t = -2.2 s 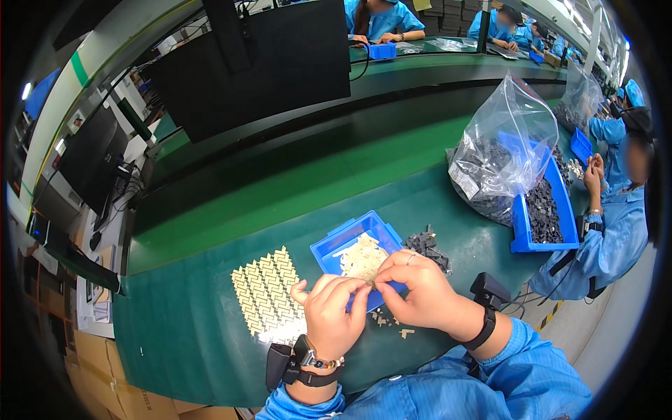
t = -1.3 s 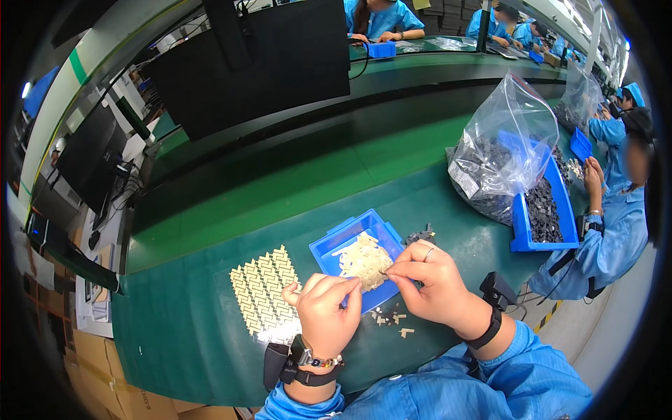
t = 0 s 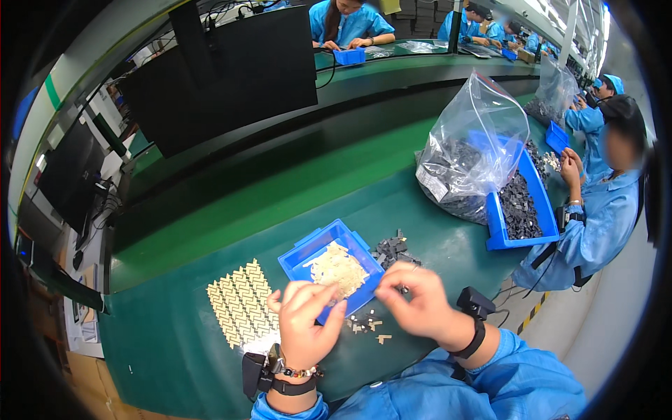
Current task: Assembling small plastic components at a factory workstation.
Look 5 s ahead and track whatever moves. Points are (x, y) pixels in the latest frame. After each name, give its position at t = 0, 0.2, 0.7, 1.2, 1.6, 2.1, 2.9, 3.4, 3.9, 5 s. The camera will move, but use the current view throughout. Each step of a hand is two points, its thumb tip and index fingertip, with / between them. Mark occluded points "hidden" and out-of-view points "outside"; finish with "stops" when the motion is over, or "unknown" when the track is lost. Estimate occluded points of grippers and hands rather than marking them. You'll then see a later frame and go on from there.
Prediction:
small black adhesive strip: (371, 254) (379, 239) (396, 205) hidden hidden hidden (371, 297) (367, 298) (369, 300) hidden
small dark gray plastic housing: hidden hidden hidden (370, 364) (349, 366) (357, 304) (359, 305) (359, 303) (359, 308) hidden
left hand: (343, 305)/(341, 291) (333, 302)/(339, 284) (326, 306)/(340, 290) (328, 292)/(330, 286) (316, 290)/(318, 284) (361, 317)/(353, 306) (353, 308)/(351, 304) (352, 310)/(351, 305) (354, 313)/(353, 306) (355, 327)/(350, 312)
right hand: (380, 289)/(379, 284) (414, 239)/(407, 210) (404, 249)/(390, 214) (389, 288)/(394, 251) (379, 371)/(349, 362) (365, 307)/(369, 260) (369, 308)/(370, 303) (367, 309)/(367, 302) (367, 308)/(370, 304) (367, 334)/(362, 319)

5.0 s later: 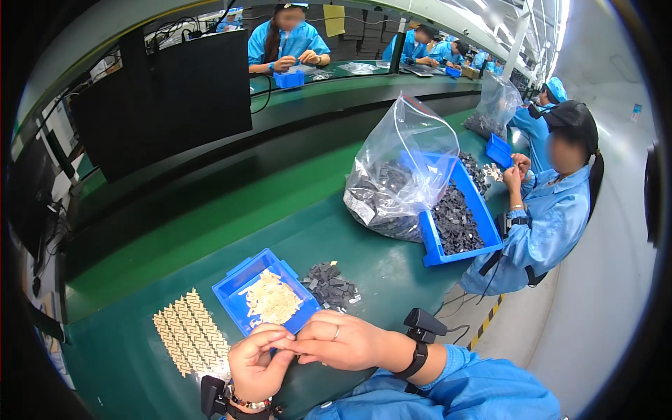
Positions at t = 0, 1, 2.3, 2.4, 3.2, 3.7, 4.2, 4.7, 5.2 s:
small black adhesive strip: hidden (321, 349) (277, 325) (276, 325) (272, 316) (269, 313) (271, 317) (273, 315) (276, 313)
left hand: (294, 352)/(285, 338) (260, 321)/(260, 315) (278, 333)/(276, 329) (277, 332)/(275, 328) (261, 323)/(264, 322) (262, 318)/(263, 318) (264, 320)/(263, 318) (268, 324)/(268, 319) (269, 322)/(269, 317)
right hand: (305, 358)/(296, 344) (329, 357)/(322, 347) (293, 334)/(280, 328) (290, 334)/(277, 328) (286, 310)/(280, 305) (279, 317)/(272, 311) (277, 320)/(275, 317) stops

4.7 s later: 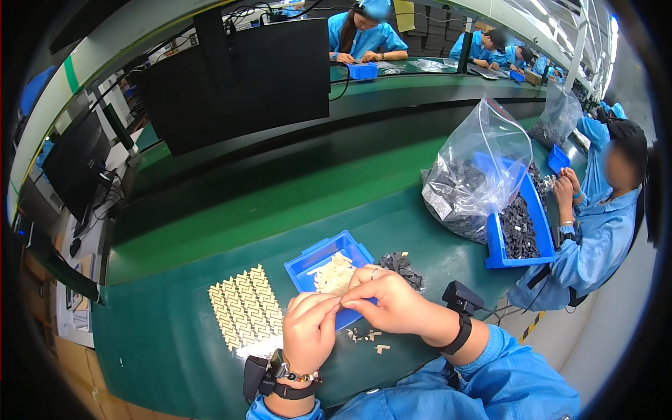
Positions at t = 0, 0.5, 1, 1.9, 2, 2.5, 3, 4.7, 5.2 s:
small black adhesive strip: (343, 297) (346, 295) (349, 294) (346, 313) (347, 314) (350, 305) (410, 246) (364, 301) (361, 303)
left hand: (335, 306)/(337, 300) (336, 303)/(338, 298) (323, 300)/(325, 296) (341, 310)/(344, 310) (342, 313)/(346, 312) (342, 313)/(346, 306) (329, 311)/(334, 288) (342, 309)/(346, 305) (341, 309)/(346, 305)
right hand: (348, 305)/(342, 304) (349, 305)/(347, 303) (356, 297)/(356, 298) (365, 320)/(355, 314) (364, 320)/(356, 314) (356, 316)/(356, 306) (418, 261)/(416, 251) (365, 311)/(364, 311) (366, 314)/(364, 313)

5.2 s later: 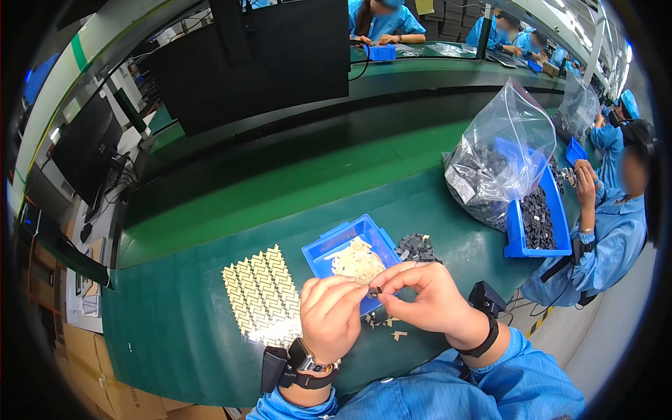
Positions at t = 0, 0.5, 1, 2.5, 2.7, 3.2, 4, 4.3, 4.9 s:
small dark gray plastic housing: (373, 293) (374, 293) (376, 295) (447, 268) (539, 217) hidden hidden hidden hidden
L-shaped adhesive strip with cream backing: (399, 334) (399, 334) (399, 334) (399, 334) (399, 334) (399, 334) (399, 334) (394, 335) (392, 362)
left hand: (358, 294)/(364, 290) (359, 295)/(365, 291) (362, 296)/(366, 293) (380, 311)/(355, 307) (375, 304)/(353, 299) (342, 286)/(344, 284) (352, 289)/(355, 288) (349, 288)/(351, 286) (350, 287)/(351, 285)
right hand: (383, 300)/(382, 299) (383, 300)/(382, 300) (378, 303)/(380, 301) (448, 270)/(451, 263) (536, 223)/(540, 215) (420, 330)/(418, 323) (411, 365)/(407, 344) (403, 350)/(400, 334) (400, 375)/(393, 360)

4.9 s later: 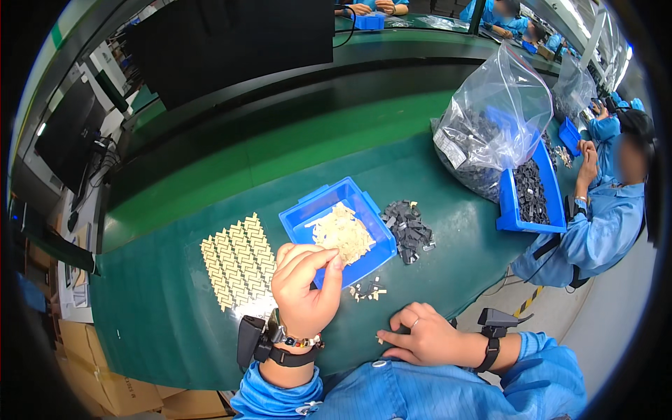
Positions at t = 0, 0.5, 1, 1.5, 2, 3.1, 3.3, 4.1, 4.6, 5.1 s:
L-shaped adhesive strip with cream backing: (380, 339) (400, 308) (348, 258) (344, 259) (349, 255) (347, 251) (347, 253) (362, 245) (353, 267) (361, 261)
left hand: (332, 256)/(333, 253) (347, 263)/(347, 263) (349, 267)/(348, 262) (349, 268)/(347, 267) (348, 266)/(348, 267) (343, 257)/(345, 253) (342, 257)/(345, 255) (336, 258)/(336, 258) (346, 267)/(348, 270) (350, 270)/(353, 265)
right hand: (390, 353)/(382, 337) (407, 309)/(399, 305) (364, 261)/(356, 260) (357, 264)/(352, 259) (368, 264)/(359, 257) (359, 258)/(353, 255) (360, 259)/(352, 256) (380, 251)/(371, 248) (378, 274)/(362, 266) (364, 269)/(365, 264)

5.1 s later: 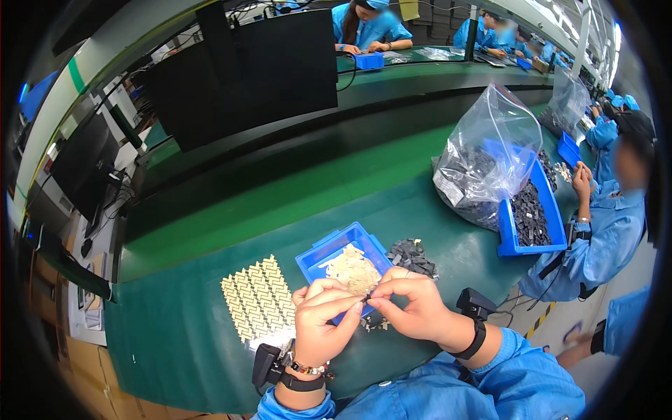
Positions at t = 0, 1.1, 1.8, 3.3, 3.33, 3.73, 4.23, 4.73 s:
L-shaped adhesive strip with cream backing: (366, 298) hidden (380, 294) (375, 298) (374, 298) (374, 299) hidden hidden
small dark gray plastic housing: hidden (423, 292) (373, 297) (367, 303) (367, 303) (367, 306) (364, 311) (367, 314)
left hand: (358, 305)/(361, 300) (364, 311)/(365, 302) (353, 304)/(360, 299) (353, 306)/(360, 301) (353, 306)/(360, 301) (356, 308)/(362, 303) (355, 310)/(361, 306) (361, 312)/(362, 314)
right hand: (370, 304)/(371, 299) (423, 297)/(432, 287) (378, 305)/(378, 301) (373, 309)/(372, 304) (373, 309)/(372, 304) (375, 310)/(376, 308) (371, 316)/(377, 313) (373, 323)/(362, 307)

